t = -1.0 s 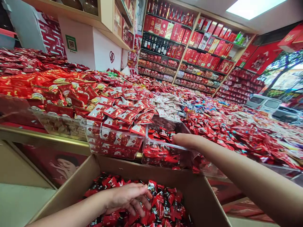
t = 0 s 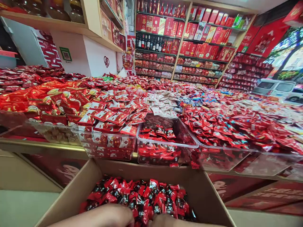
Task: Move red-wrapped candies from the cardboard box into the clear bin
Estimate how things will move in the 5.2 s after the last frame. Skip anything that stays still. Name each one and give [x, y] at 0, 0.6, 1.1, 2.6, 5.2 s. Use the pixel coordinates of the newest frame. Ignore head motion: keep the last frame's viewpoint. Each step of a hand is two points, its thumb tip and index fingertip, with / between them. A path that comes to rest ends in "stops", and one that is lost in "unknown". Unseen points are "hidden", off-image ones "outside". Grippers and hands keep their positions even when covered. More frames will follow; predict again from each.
red and black wrapped candy: hidden [148, 187] [147, 180] hidden hidden
right hand: outside [151, 193]/[150, 192] [151, 178]/[153, 188] [163, 132]/[163, 132] [145, 202]/[142, 197]

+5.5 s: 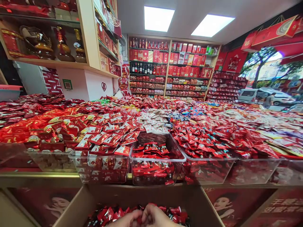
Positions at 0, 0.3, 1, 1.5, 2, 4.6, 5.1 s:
red and black wrapped candy: hidden hidden [140, 196] [135, 198] [138, 208] hidden hidden
right hand: outside/[143, 221] outside/[141, 223] [144, 200]/[147, 200] [146, 202]/[149, 201] [144, 203]/[144, 198] [148, 141]/[146, 142] outside

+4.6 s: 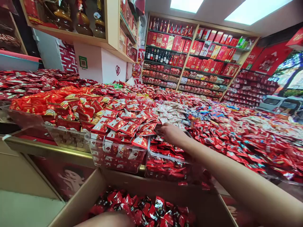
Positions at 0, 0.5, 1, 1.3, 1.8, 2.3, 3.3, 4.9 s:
red and black wrapped candy: hidden hidden [159, 203] [161, 206] [155, 210] [186, 147] hidden hidden
right hand: [166, 133]/[162, 135] outside [158, 214]/[158, 204] [162, 196]/[165, 198] [165, 222]/[157, 202] [187, 156]/[187, 155] [178, 152]/[176, 145] [160, 219]/[160, 213]

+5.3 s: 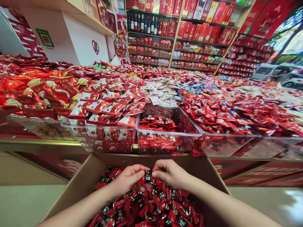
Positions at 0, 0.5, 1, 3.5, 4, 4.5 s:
left hand: [146, 173]/[150, 173] [144, 173]/[147, 168] [140, 165]/[146, 167] unknown
right hand: [153, 174]/[155, 177] [152, 177]/[151, 173] [153, 186]/[153, 185] unknown

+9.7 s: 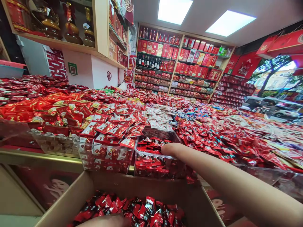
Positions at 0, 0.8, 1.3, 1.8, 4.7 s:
red and black wrapped candy: hidden [141, 210] [153, 198] [147, 196] hidden
right hand: [168, 169]/[169, 166] [162, 202]/[167, 204] [156, 193]/[160, 200] outside/[150, 203] outside

